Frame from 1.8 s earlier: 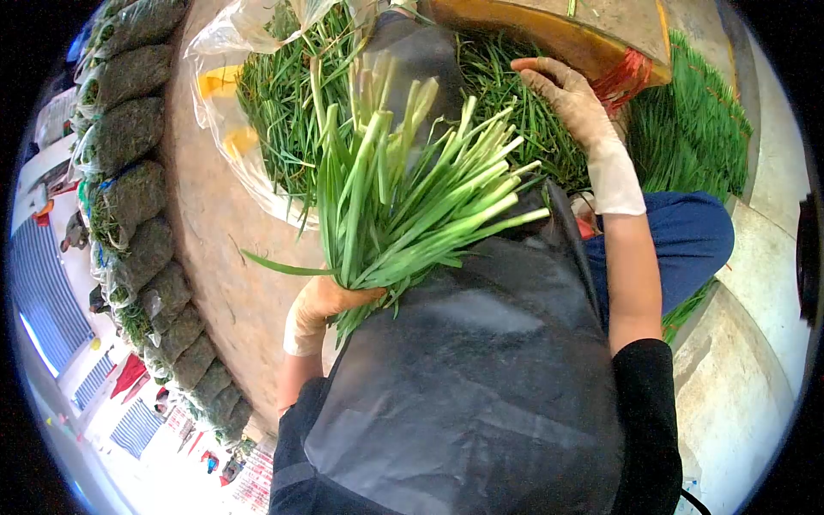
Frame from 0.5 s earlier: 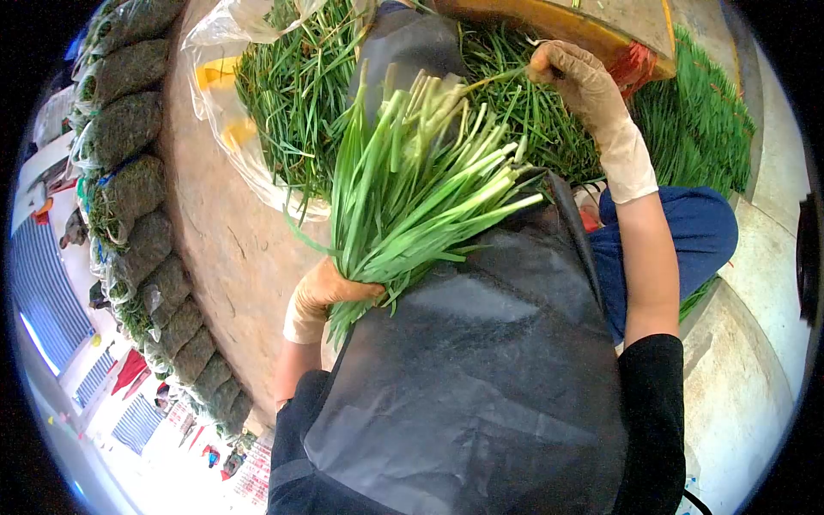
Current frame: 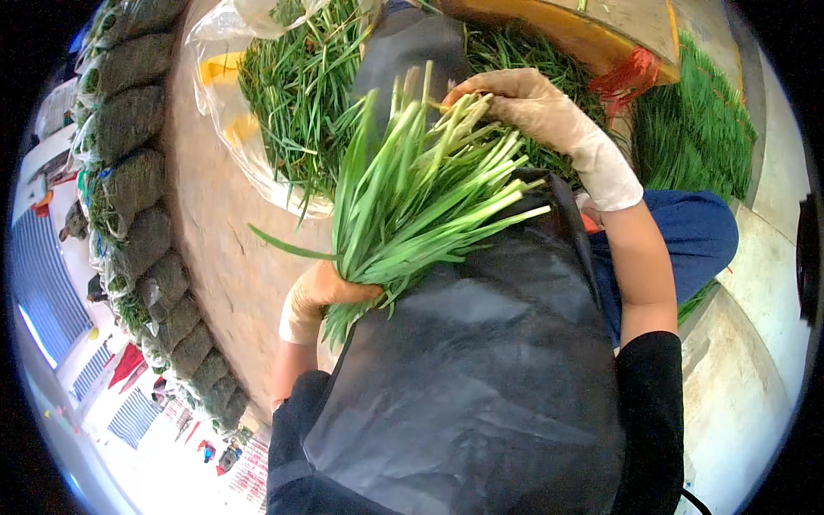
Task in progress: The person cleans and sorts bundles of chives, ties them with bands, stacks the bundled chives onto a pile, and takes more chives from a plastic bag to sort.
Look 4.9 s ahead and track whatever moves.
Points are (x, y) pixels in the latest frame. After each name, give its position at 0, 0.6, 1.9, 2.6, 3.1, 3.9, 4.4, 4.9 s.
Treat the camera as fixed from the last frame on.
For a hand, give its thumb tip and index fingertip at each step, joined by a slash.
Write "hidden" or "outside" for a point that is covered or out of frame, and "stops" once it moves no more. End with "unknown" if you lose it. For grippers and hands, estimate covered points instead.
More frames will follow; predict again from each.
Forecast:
bunch of green chives: (402, 210) (410, 216) (414, 212) (413, 211) (415, 217) (418, 213) (424, 214) (435, 210)
left hand: (377, 295)/(386, 254) (382, 290)/(395, 241) (392, 281)/(401, 234) (386, 287)/(393, 242) (388, 285)/(399, 247) (396, 284)/(405, 237) (391, 280)/(402, 248) (341, 258)/(385, 210)
right hand: (476, 102)/(447, 95) (458, 176)/(451, 156) (464, 151)/(464, 136) (495, 98)/(487, 93) (466, 186)/(471, 174) (447, 160)/(457, 132) (485, 123)/(483, 119) (522, 130)/(498, 120)

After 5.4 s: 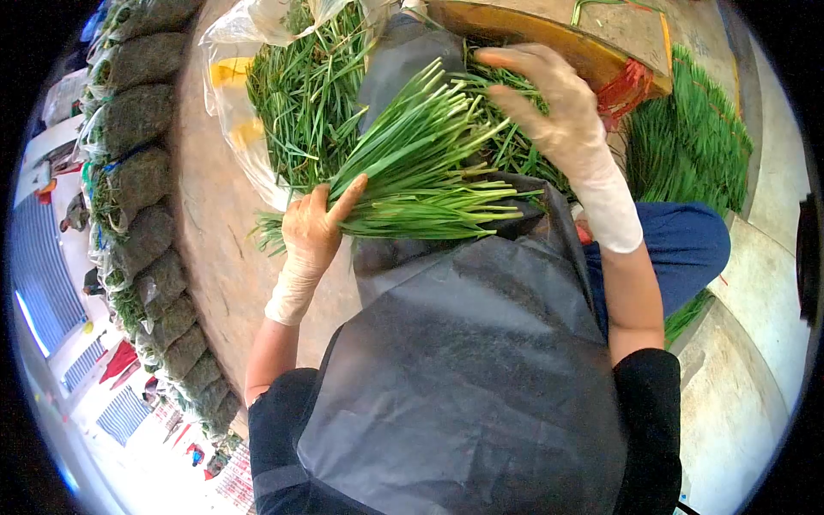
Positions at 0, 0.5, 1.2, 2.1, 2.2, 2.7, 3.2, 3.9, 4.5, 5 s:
bunch of green chives: (399, 178) (390, 182) (367, 184) outside outside outside (390, 59) (346, 106) (331, 108) (329, 110)
left hand: (333, 205)/(365, 173) (334, 202)/(355, 165) (381, 231)/(368, 210) outside outside unknown
right hand: (490, 94)/(492, 59) (409, 165)/(371, 91) (433, 219)/(442, 162) outside outside outside (516, 35)/(506, 50) (531, 55)/(519, 53) (384, 135)/(368, 62) (552, 86)/(551, 85)

